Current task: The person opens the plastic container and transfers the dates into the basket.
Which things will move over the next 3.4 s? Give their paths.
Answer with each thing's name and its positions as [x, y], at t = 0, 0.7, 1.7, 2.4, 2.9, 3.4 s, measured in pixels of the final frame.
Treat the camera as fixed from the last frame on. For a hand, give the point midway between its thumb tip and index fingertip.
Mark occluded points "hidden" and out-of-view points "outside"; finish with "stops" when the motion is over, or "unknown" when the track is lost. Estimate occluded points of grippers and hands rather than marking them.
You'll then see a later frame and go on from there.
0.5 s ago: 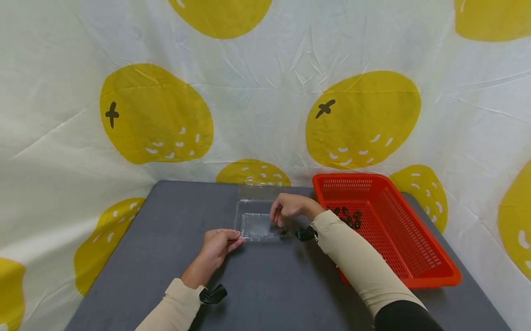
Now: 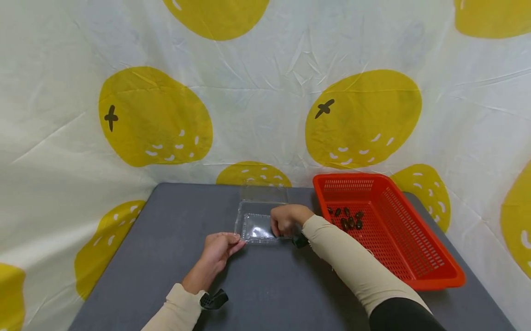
dark brown date: [280, 229] [274, 222] [332, 210] [353, 220] [356, 227] hidden
right hand: [288, 236] [283, 221] [341, 211] [363, 221] [364, 229] unknown

